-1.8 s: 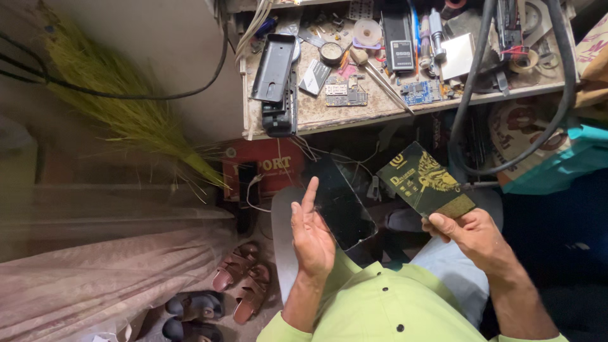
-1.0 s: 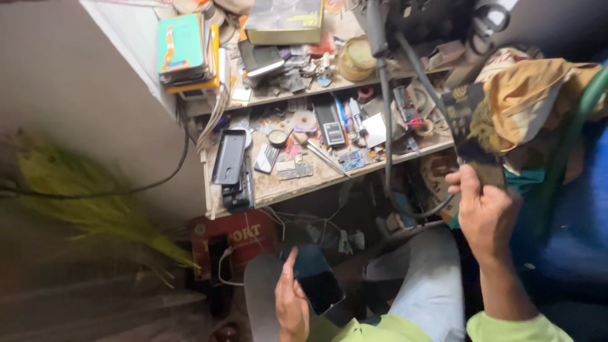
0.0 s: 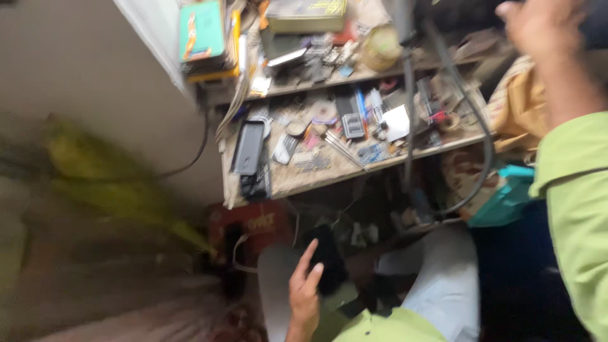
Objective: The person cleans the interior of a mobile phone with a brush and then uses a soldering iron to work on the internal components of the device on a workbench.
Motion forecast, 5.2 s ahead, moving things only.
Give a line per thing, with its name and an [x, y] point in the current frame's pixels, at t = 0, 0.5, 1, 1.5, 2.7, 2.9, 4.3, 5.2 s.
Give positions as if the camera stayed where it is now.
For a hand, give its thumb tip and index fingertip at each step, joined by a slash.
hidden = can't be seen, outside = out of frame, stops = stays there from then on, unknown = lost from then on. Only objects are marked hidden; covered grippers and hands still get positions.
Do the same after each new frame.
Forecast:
phone display panel: [329, 264] [345, 245] [343, 244] [335, 250] [323, 240] [322, 240] [319, 243] [323, 248]
blue and white toothbrush: [361, 105] [361, 105] [361, 105] [361, 105] [361, 105] [361, 105] [402, 121] [364, 241]
left hand: [320, 268]/[315, 245] [332, 272]/[342, 266] [337, 280]/[336, 279] [324, 243]/[332, 234] [300, 234]/[329, 219] [302, 233]/[331, 219] [293, 234]/[320, 217] [298, 236]/[329, 220]

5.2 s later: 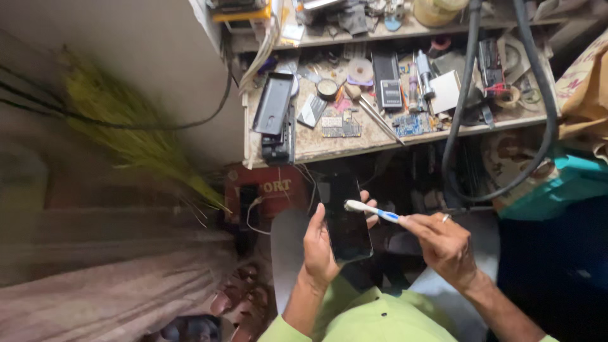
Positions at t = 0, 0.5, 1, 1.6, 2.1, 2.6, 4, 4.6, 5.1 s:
phone display panel: [346, 219] [352, 221] [344, 220] [339, 220] [336, 213] [319, 208] [343, 220] stops
blue and white toothbrush: [389, 217] [367, 206] [362, 205] [363, 203] [374, 210] [386, 247] [361, 196] [352, 214] [374, 208]
left hand: [321, 203]/[355, 190] [328, 209]/[362, 194] [321, 210]/[357, 196] [316, 207]/[355, 199] [307, 202]/[342, 185] [289, 200]/[319, 180] [319, 212]/[341, 190] [314, 215]/[339, 190] [310, 208]/[347, 192]
right hand: [418, 231]/[403, 222] [387, 236]/[375, 216] [392, 231]/[374, 212] [384, 229]/[370, 207] [403, 237]/[386, 216] [412, 266]/[398, 252] [382, 233]/[367, 209] [377, 240]/[365, 219] [395, 233]/[388, 215]

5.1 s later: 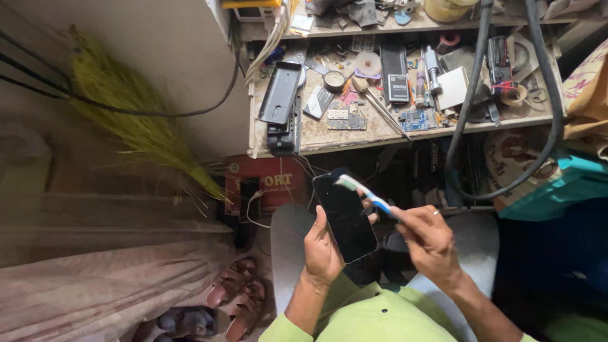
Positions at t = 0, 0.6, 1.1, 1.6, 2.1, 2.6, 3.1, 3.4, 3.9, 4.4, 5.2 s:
phone display panel: [345, 217] [342, 208] [355, 204] [351, 203] [351, 203] [355, 203] [359, 205] [354, 204] [359, 206] [350, 203] [352, 204]
blue and white toothbrush: [381, 204] [381, 262] [426, 201] [425, 207] [483, 207] [412, 206] [409, 203] [416, 213] [416, 209] [434, 215] [398, 201]
left hand: [317, 202]/[355, 188] [310, 198]/[346, 180] [367, 227]/[324, 180] [364, 221]/[320, 182] [364, 219]/[323, 181] [370, 221]/[329, 181] [369, 224]/[335, 188] [365, 223]/[329, 186] [370, 225]/[335, 188] [362, 221]/[322, 185] [364, 222]/[325, 187]
right hand: [401, 231]/[395, 212] [416, 266]/[400, 255] [441, 224]/[438, 202] [443, 226]/[444, 208] [505, 235]/[505, 212] [434, 231]/[428, 208] [431, 228]/[423, 204] [437, 235]/[429, 213] [442, 234]/[433, 209] [457, 240]/[451, 216] [421, 222]/[413, 201]

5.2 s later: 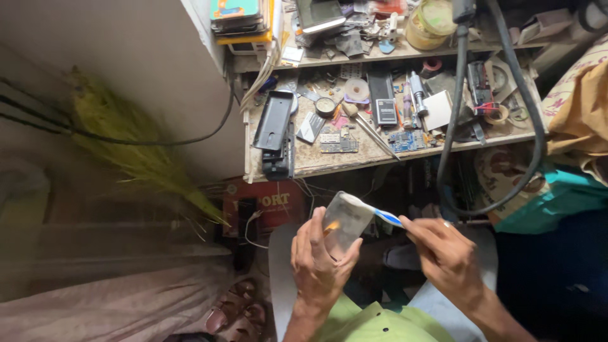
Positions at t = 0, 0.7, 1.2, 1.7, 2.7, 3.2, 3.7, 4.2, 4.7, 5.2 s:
phone display panel: [345, 223] [348, 237] [350, 242] [343, 229] [342, 231] [368, 227] [366, 228] [365, 229] [388, 186] outside
blue and white toothbrush: [389, 219] [396, 224] [371, 227] [380, 248] [388, 268] [413, 234] [409, 233] [408, 236] [444, 186] outside
left hand: [357, 241]/[317, 209] [321, 222]/[358, 212] [322, 226]/[358, 216] [312, 218]/[350, 202] [319, 225]/[335, 201] [352, 238]/[323, 204] [353, 234]/[333, 205] [353, 235]/[335, 205] [337, 237]/[330, 212] [329, 261]/[322, 253]
right hand: [413, 239]/[404, 218] [414, 242]/[410, 221] [400, 246]/[393, 227] [412, 267]/[400, 246] [395, 290]/[391, 274] [398, 259]/[393, 253] [396, 260]/[393, 254] [394, 262]/[393, 258] [420, 218]/[414, 218] outside/[276, 13]

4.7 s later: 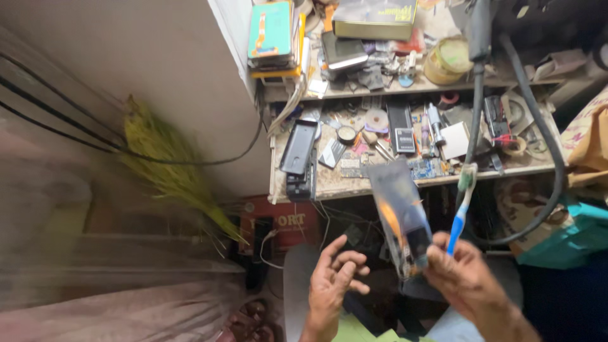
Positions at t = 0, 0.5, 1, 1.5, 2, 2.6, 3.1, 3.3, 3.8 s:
phone display panel: [401, 217] [286, 29] [269, 32] stops
blue and white toothbrush: [458, 224] [319, 3] [280, 13] [423, 122] [475, 124] [480, 123] stops
metal tweezers: [385, 151] [385, 151] [385, 151] [385, 151] [385, 151] [385, 151] [421, 161] [449, 159] [415, 174]
left hand: [351, 266]/[343, 240] [340, 290]/[332, 281] [339, 291]/[333, 279] [344, 282]/[345, 287] [352, 286]/[349, 265] [369, 257]/[372, 236] [361, 218]/[361, 203] [362, 179]/[360, 167] [368, 203]/[364, 184]
right hand: [434, 251]/[428, 250] [301, 40]/[302, 59] [280, 34]/[292, 66] [431, 160]/[430, 140] [441, 158]/[437, 143] [408, 178]/[417, 172] [433, 161]/[446, 164] [476, 157]/[477, 159] [426, 186]/[436, 185]

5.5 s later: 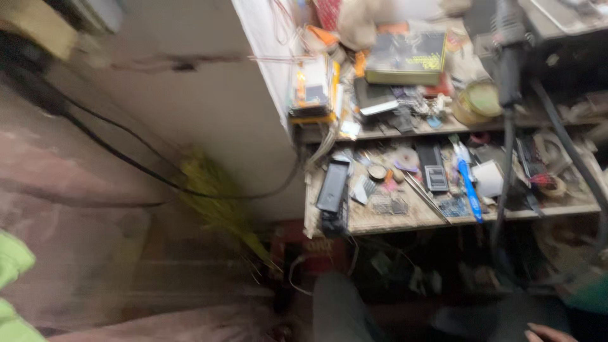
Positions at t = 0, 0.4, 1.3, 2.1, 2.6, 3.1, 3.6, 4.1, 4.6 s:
blue-handled soldering iron: hidden [180, 278] [522, 263] [498, 261] [497, 266] [492, 270] [486, 270] [481, 267] [480, 265]
small dark phone circuit board: [389, 207] [389, 207] [389, 207] [415, 208] [414, 211] [409, 207] stops
left hand: [353, 247]/[344, 244] [371, 273]/[356, 272] outside [411, 233]/[404, 208] [415, 239]/[399, 206] [413, 237]/[398, 203] [413, 236]/[403, 212] stops
right hand: [515, 324]/[519, 319] [506, 339]/[507, 323] [511, 248]/[514, 246] [473, 251]/[474, 242] [475, 254]/[475, 247] [472, 255]/[471, 248] [466, 255]/[467, 247] [460, 250]/[463, 244] [458, 247]/[462, 242]

